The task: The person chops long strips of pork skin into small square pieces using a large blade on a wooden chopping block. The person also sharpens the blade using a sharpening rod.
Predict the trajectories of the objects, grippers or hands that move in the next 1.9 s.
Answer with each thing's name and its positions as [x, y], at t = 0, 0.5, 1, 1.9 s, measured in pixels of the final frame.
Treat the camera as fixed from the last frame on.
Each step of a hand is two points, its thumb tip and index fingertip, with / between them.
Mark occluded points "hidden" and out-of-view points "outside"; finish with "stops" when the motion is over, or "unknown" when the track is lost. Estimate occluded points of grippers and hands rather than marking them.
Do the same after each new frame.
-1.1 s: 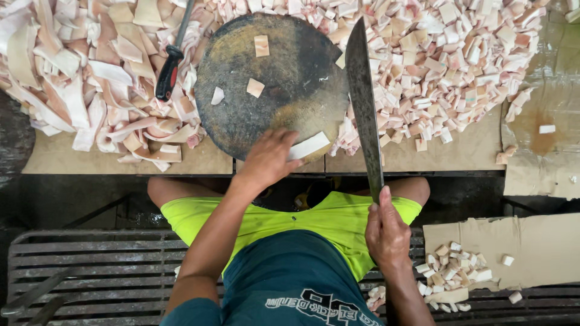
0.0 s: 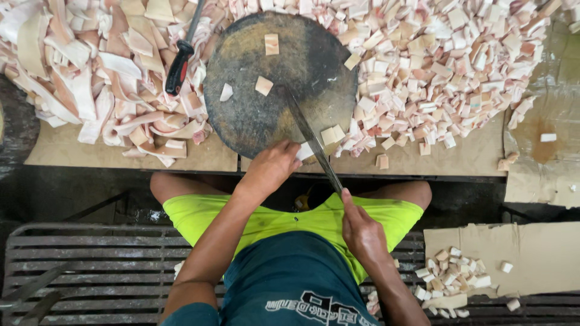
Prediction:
large machete blade: [314, 143] [319, 144] [363, 124] [378, 99]
left hand: [300, 162]/[298, 150] [300, 165]/[294, 155] [153, 55]/[98, 28] unknown
right hand: [349, 215]/[347, 190] [349, 214]/[350, 191] [380, 194]/[385, 174] [382, 169]/[392, 151]

